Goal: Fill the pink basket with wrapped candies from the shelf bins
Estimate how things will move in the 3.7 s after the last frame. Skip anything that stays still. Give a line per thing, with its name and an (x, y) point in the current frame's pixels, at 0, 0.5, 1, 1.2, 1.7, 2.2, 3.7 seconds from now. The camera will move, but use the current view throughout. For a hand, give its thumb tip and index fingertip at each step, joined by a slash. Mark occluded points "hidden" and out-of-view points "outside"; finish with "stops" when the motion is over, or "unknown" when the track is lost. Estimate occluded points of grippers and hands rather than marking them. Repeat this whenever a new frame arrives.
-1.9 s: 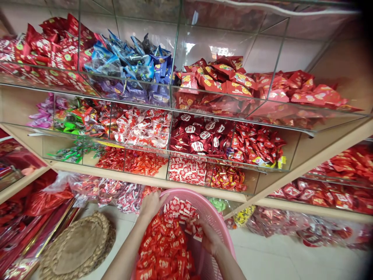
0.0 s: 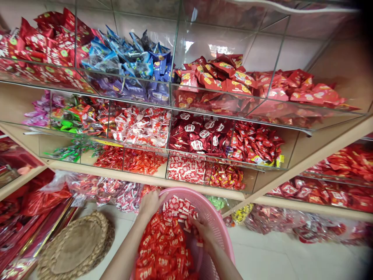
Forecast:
pink plastic basket: (183, 239) (183, 239) (183, 239) (182, 239) (182, 238) (183, 238) (181, 226)
right hand: (189, 216)/(195, 226) (194, 215)/(195, 220) (199, 220)/(199, 208) (198, 220)/(200, 207) (197, 210)/(197, 210) (198, 218)/(197, 226) (178, 174)/(183, 159)

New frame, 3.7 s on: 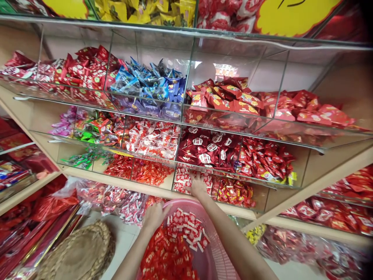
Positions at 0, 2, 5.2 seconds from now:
pink plastic basket: (188, 244) (190, 245) (190, 255)
handful of red-and-white wrapped candies: (198, 180) hidden (191, 247)

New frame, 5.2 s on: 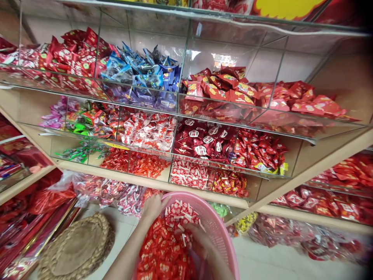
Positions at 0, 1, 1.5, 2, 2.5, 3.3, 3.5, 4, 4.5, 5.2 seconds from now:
right hand: (182, 224)/(183, 226) (182, 222)/(179, 221) (188, 219)/(186, 219) unknown

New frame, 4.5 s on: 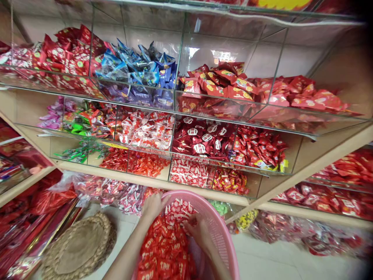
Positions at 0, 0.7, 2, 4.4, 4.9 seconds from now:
pink plastic basket: (186, 240) (186, 238) (184, 232) (184, 235) (186, 238)

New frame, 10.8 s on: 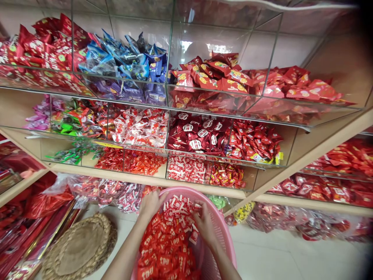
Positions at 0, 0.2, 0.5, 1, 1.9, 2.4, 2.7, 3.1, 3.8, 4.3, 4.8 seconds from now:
right hand: (193, 212)/(195, 204) (190, 214)/(192, 205) (187, 220)/(185, 208) (190, 218)/(191, 215) (200, 238)/(193, 229) (198, 228)/(197, 231) (195, 204)/(193, 199) (141, 245)/(147, 218) (136, 273)/(139, 234) unknown

